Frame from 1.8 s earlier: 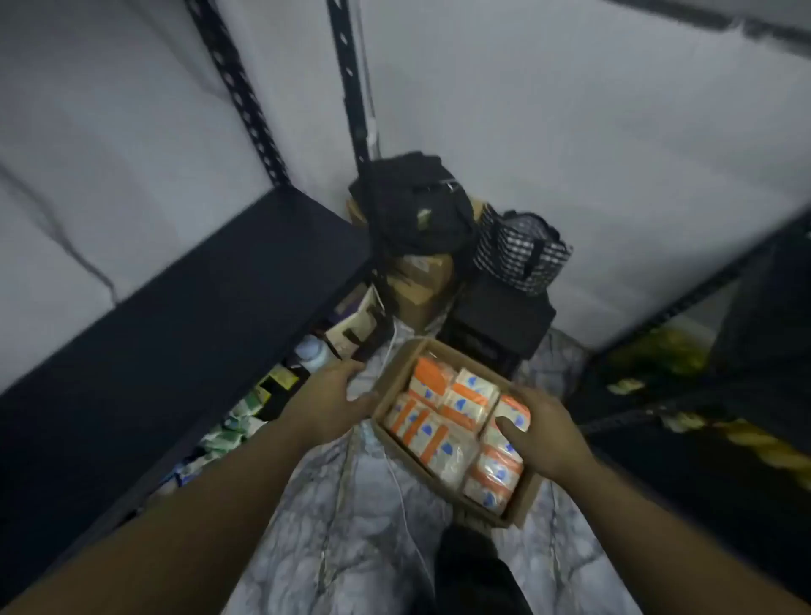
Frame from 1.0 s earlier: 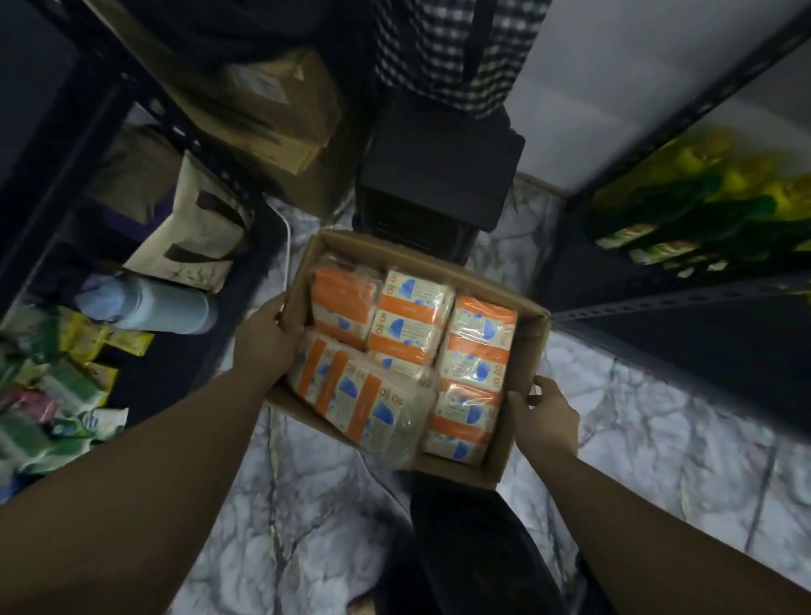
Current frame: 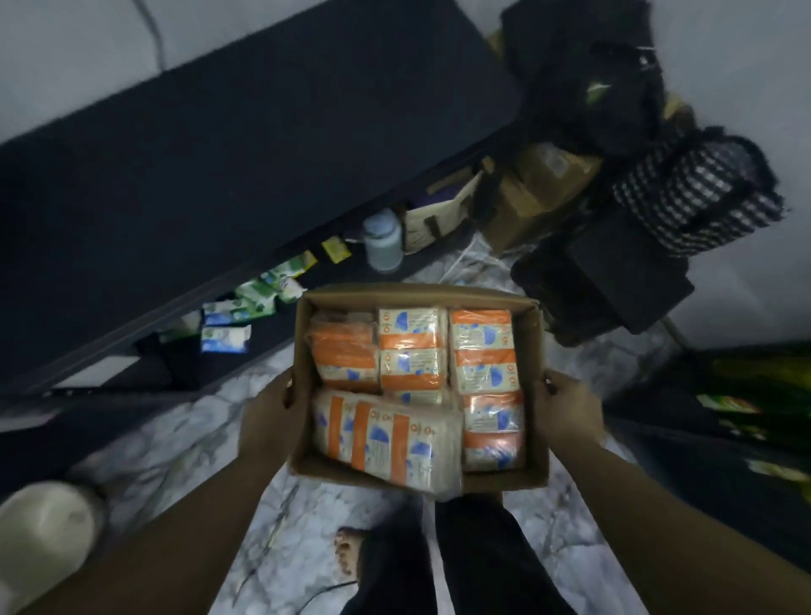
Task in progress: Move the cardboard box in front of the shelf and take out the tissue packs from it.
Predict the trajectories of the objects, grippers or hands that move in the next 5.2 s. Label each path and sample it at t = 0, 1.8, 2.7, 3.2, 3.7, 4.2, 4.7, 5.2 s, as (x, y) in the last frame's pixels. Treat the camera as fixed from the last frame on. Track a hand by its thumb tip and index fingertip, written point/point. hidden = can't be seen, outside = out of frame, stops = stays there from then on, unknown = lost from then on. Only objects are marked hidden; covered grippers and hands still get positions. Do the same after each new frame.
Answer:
open cardboard box: (418, 391) (294, 436) (294, 436) hidden hidden hidden hidden hidden
orange and white tissue pack: (387, 440) (287, 480) outside hidden hidden hidden hidden hidden
orange and white tissue pack: (487, 388) (331, 398) outside hidden hidden hidden hidden hidden
orange and white tissue pack: (343, 353) (221, 470) (221, 470) hidden hidden hidden hidden hidden
orange and white tissue pack: (413, 351) (254, 417) (254, 417) hidden hidden hidden hidden hidden
left hand: (304, 372)/(307, 377) (284, 481)/(270, 448) outside unknown
right hand: (541, 380)/(534, 399) (301, 424)/(340, 355) outside unknown

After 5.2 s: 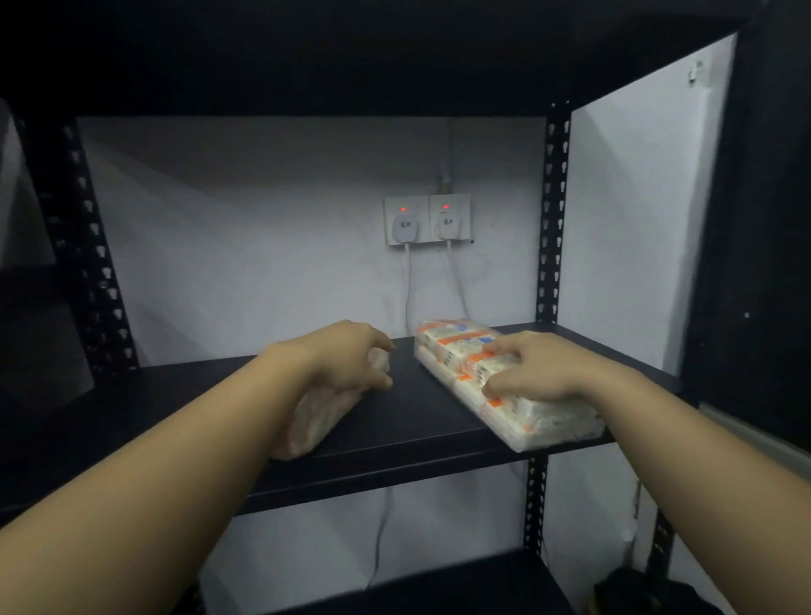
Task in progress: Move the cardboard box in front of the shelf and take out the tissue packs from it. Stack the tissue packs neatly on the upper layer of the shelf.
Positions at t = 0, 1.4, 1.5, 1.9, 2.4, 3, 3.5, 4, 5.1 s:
orange and white tissue pack: (329, 403) (295, 394) (295, 394) (295, 394) (295, 394) (290, 391) (281, 377) (258, 380) (258, 380)
orange and white tissue pack: (501, 383) (574, 367) (579, 366) (580, 353) (570, 348) (585, 347) stops
left hand: (389, 381)/(392, 346) (557, 373)/(525, 358) (562, 372)/(530, 358) (562, 368)/(533, 341) (531, 377)/(495, 353) (396, 391)/(377, 353) (296, 398)/(309, 348) outside/(322, 586) outside
right hand: (486, 394)/(479, 344) (560, 344)/(564, 328) (566, 340)/(571, 321) (570, 351)/(568, 337) (569, 345)/(556, 328) (471, 379)/(469, 351) (431, 409)/(431, 390) outside/(375, 566) outside

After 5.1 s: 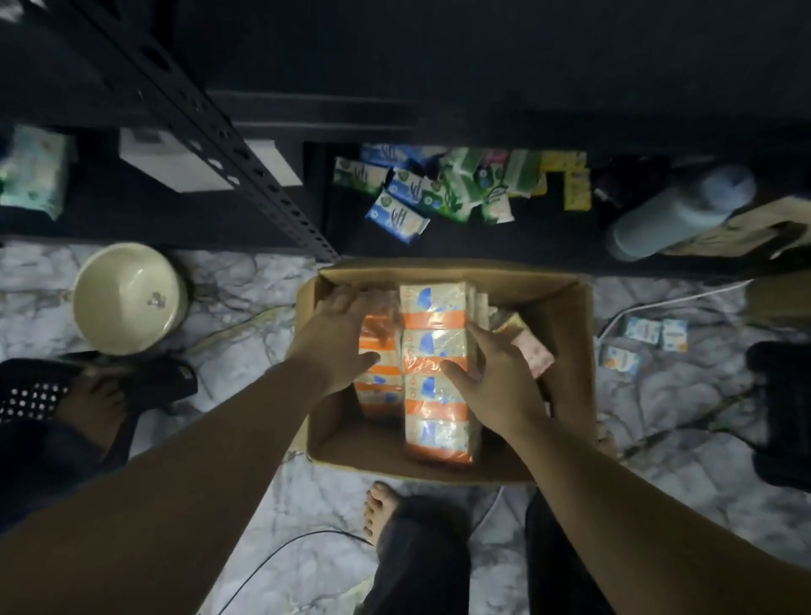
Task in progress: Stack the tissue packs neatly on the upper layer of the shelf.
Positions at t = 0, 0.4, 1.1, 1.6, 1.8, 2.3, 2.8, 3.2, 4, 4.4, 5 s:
left hand: (377, 353)/(372, 285) (362, 343)/(370, 331) unknown

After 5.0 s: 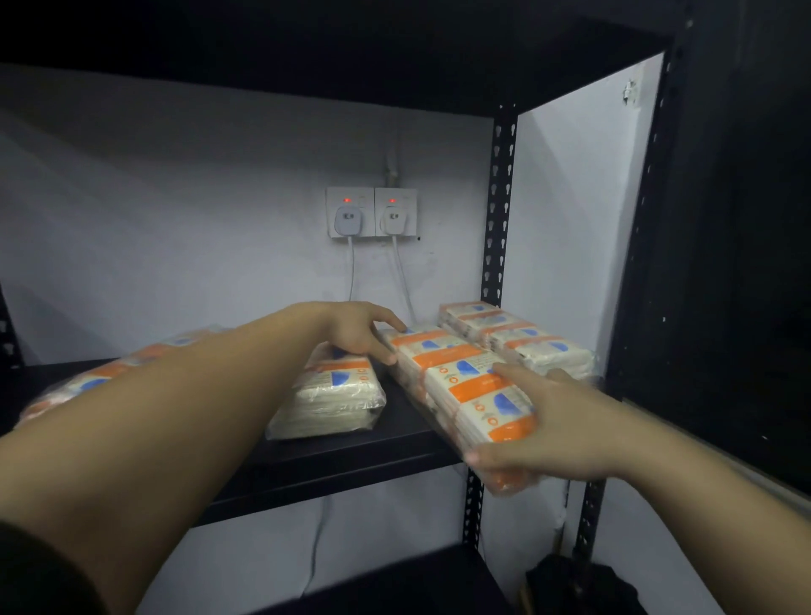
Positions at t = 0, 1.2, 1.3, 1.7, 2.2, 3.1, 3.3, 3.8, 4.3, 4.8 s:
orange and white tissue pack: (329, 391) (329, 391) (329, 391) (329, 391) (329, 391) (329, 374) (369, 374) (361, 374) (340, 375) (337, 375)
orange and white tissue pack: (463, 393) (520, 305) (519, 310) stops
left hand: (397, 360)/(405, 331) (459, 277)/(451, 266) (457, 285)/(449, 273) (462, 281)/(440, 273) (468, 295)/(454, 289) (345, 364)/(324, 345) (359, 358)/(359, 358) (341, 361)/(342, 320) (309, 367)/(330, 331) (306, 373)/(328, 331)
right hand: (467, 459)/(488, 357) (545, 325)/(561, 282) (542, 332)/(555, 290) (531, 322)/(538, 293) (517, 305)/(528, 285) (356, 371)/(359, 354) (401, 363)/(394, 357) (362, 390)/(393, 343) (377, 416)/(394, 360) (343, 403)/(377, 348)

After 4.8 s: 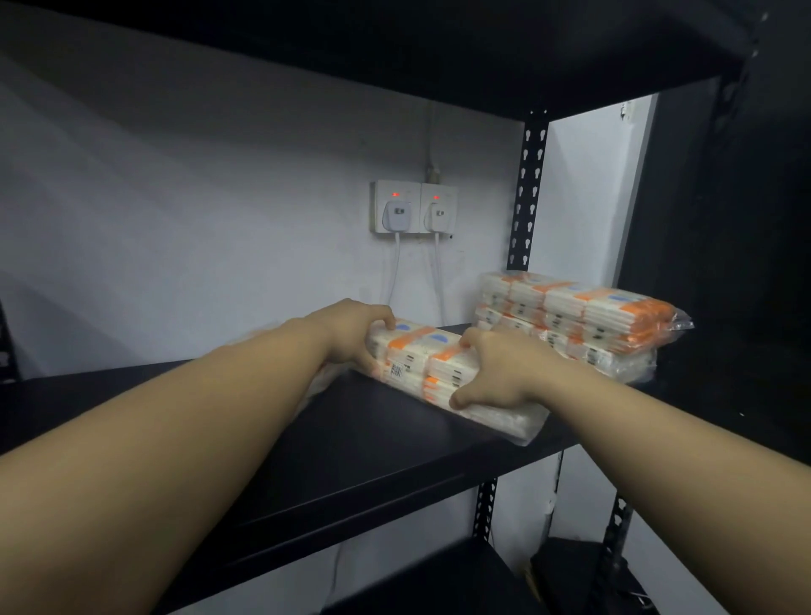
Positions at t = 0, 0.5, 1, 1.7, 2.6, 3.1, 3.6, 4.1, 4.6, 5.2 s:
orange and white tissue pack: (310, 387) (310, 387) (310, 387) hidden hidden hidden (261, 390) (267, 393) (272, 392) (532, 207)
orange and white tissue pack: (441, 374) (440, 371) (464, 333) (566, 245) (562, 268) (573, 276) stops
left hand: (377, 374)/(391, 329) (380, 371)/(369, 330) (400, 332)/(385, 296) (506, 249)/(494, 226) (511, 273)/(495, 249) (465, 286)/(447, 271) (308, 390)/(284, 347) (233, 416)/(250, 365) (215, 423)/(174, 348) (481, 210)/(443, 174)
right hand: (449, 402)/(462, 346) (475, 412)/(491, 355) (512, 363)/(527, 330) (622, 249)/(644, 227) (607, 277)/(631, 248) (566, 294)/(583, 258) (385, 370)/(400, 330) (317, 393)/(337, 332) (332, 418)/(332, 350) (592, 224)/(606, 182)

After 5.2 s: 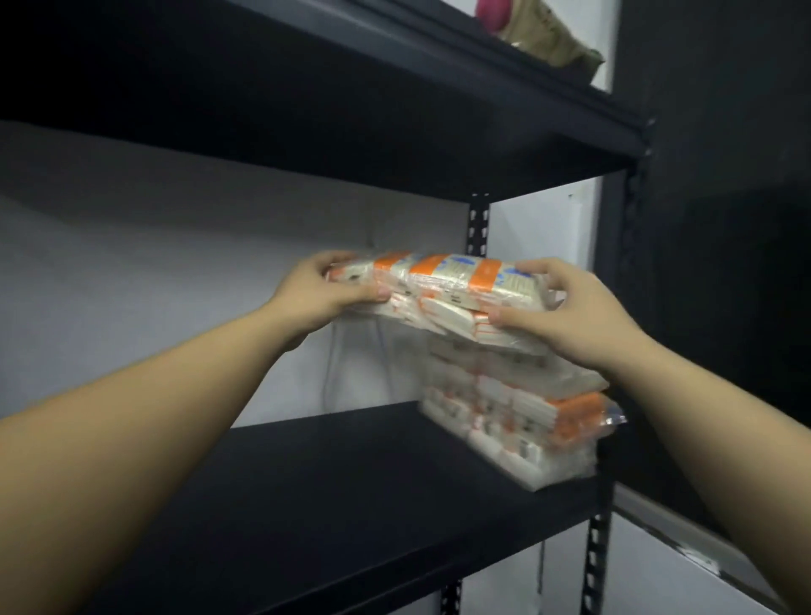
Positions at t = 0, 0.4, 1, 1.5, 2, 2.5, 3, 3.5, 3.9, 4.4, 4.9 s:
orange and white tissue pack: (437, 294) (514, 286) (531, 305) (531, 306) (536, 309) (528, 308) (531, 309) (532, 314) (532, 314) hidden hidden
left hand: (387, 296)/(360, 258) (467, 286)/(440, 262) (472, 302)/(461, 289) (469, 295)/(455, 278) (481, 281)/(453, 282) (474, 281)/(449, 283) (463, 286)/(437, 280) (374, 398)/(336, 351) outside/(169, 614) outside unknown
right hand: (490, 314)/(510, 270) (570, 293)/(582, 258) (564, 307)/(581, 285) (565, 300)/(577, 273) (562, 316)/(569, 289) (551, 309)/(554, 287) (545, 326)/(555, 274) (438, 416)/(451, 351) outside/(335, 603) outside outside

